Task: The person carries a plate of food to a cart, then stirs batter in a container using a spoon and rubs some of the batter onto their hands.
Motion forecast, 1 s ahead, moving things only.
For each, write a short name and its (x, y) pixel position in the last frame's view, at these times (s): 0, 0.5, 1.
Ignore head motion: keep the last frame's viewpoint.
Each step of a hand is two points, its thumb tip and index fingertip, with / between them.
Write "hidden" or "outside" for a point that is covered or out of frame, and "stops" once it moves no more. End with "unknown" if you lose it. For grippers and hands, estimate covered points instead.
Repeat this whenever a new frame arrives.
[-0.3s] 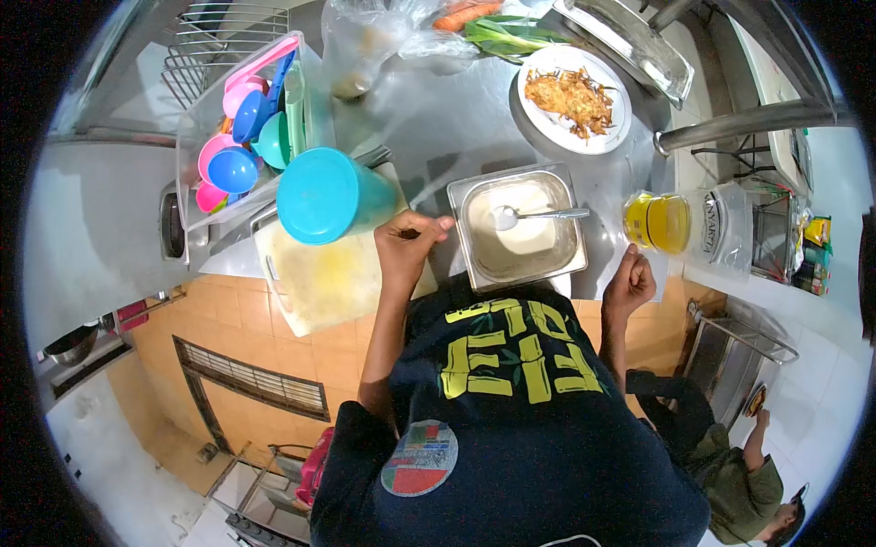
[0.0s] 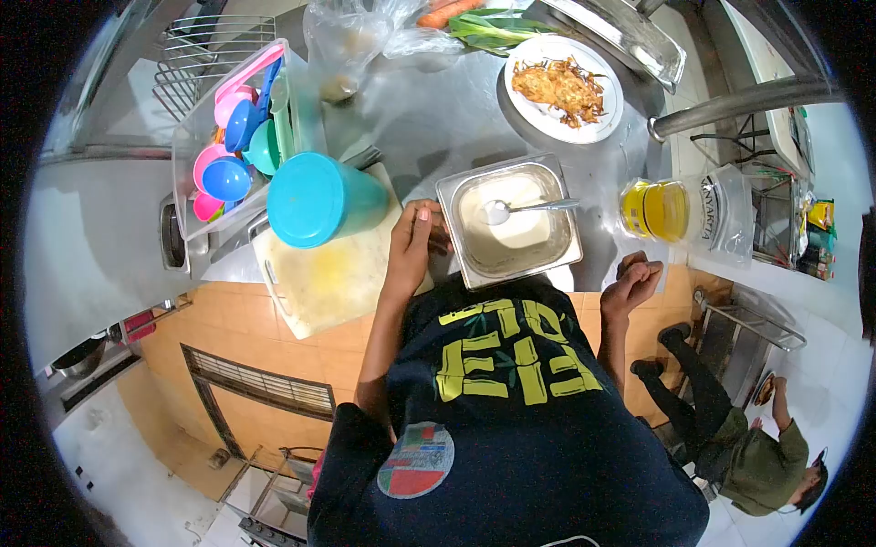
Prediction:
square steel batter container with spoon: (509, 222) (508, 230) (496, 251)
left hand: (436, 213)/(444, 218) (481, 254)/(475, 253) (466, 281)/(463, 267)
right hand: (645, 262)/(640, 275) (694, 227)/(720, 226) (719, 226)/(697, 204)

